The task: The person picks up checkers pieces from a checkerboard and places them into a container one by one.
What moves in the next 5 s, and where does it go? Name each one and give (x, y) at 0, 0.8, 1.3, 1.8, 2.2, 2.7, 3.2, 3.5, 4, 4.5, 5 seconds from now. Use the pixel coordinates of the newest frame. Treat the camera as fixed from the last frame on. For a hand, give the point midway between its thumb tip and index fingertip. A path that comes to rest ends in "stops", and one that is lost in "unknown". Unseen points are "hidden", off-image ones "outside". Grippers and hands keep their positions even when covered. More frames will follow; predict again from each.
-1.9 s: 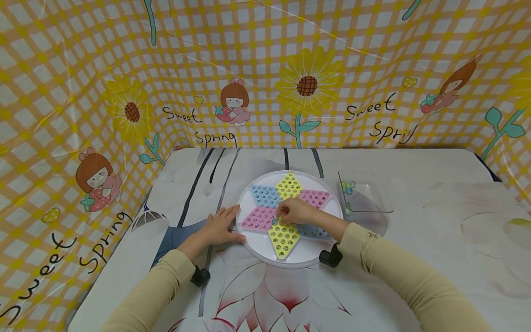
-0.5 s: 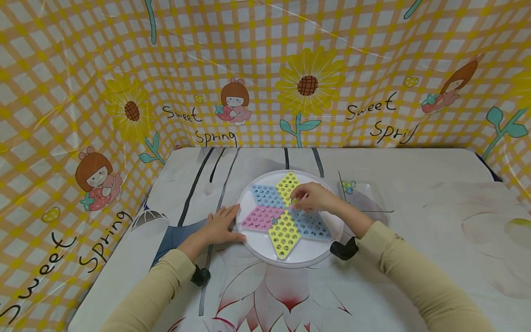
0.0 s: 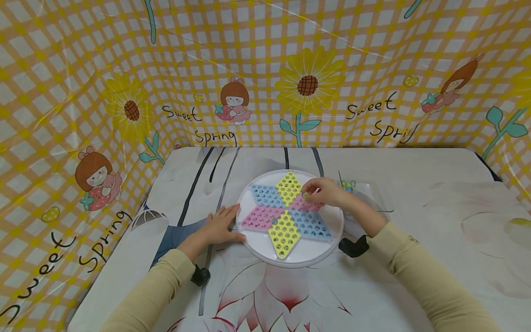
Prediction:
yellow glass marble: (308, 196) (326, 187) (336, 183) (347, 182) (357, 181) (364, 182) (367, 184) (368, 185) (350, 201) hidden hidden
right hand: (317, 196) (337, 188) (347, 184) (357, 182) (365, 181) (372, 181) (377, 184) (377, 185) (378, 184) (369, 178) (345, 177)

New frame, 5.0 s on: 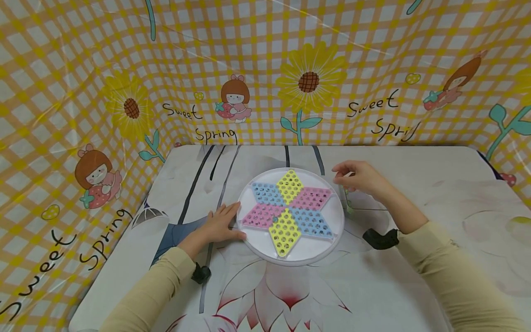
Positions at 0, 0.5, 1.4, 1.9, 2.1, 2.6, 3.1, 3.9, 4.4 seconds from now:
right hand: (346, 176) (324, 183) (302, 198) (296, 205) (293, 208) (290, 214) (289, 218) stops

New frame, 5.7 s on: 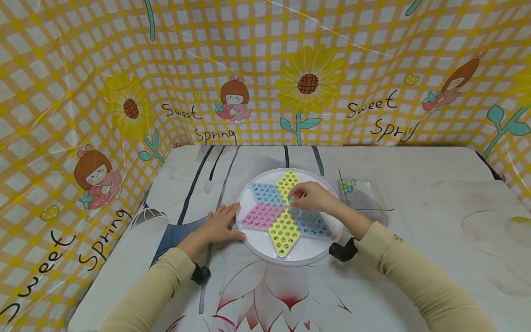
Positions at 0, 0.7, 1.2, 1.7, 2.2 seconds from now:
blue glass marble: (292, 198) (303, 189) (316, 181) (329, 175) (343, 171)
right hand: (305, 201) (316, 190) (329, 183) (342, 177) (354, 172)

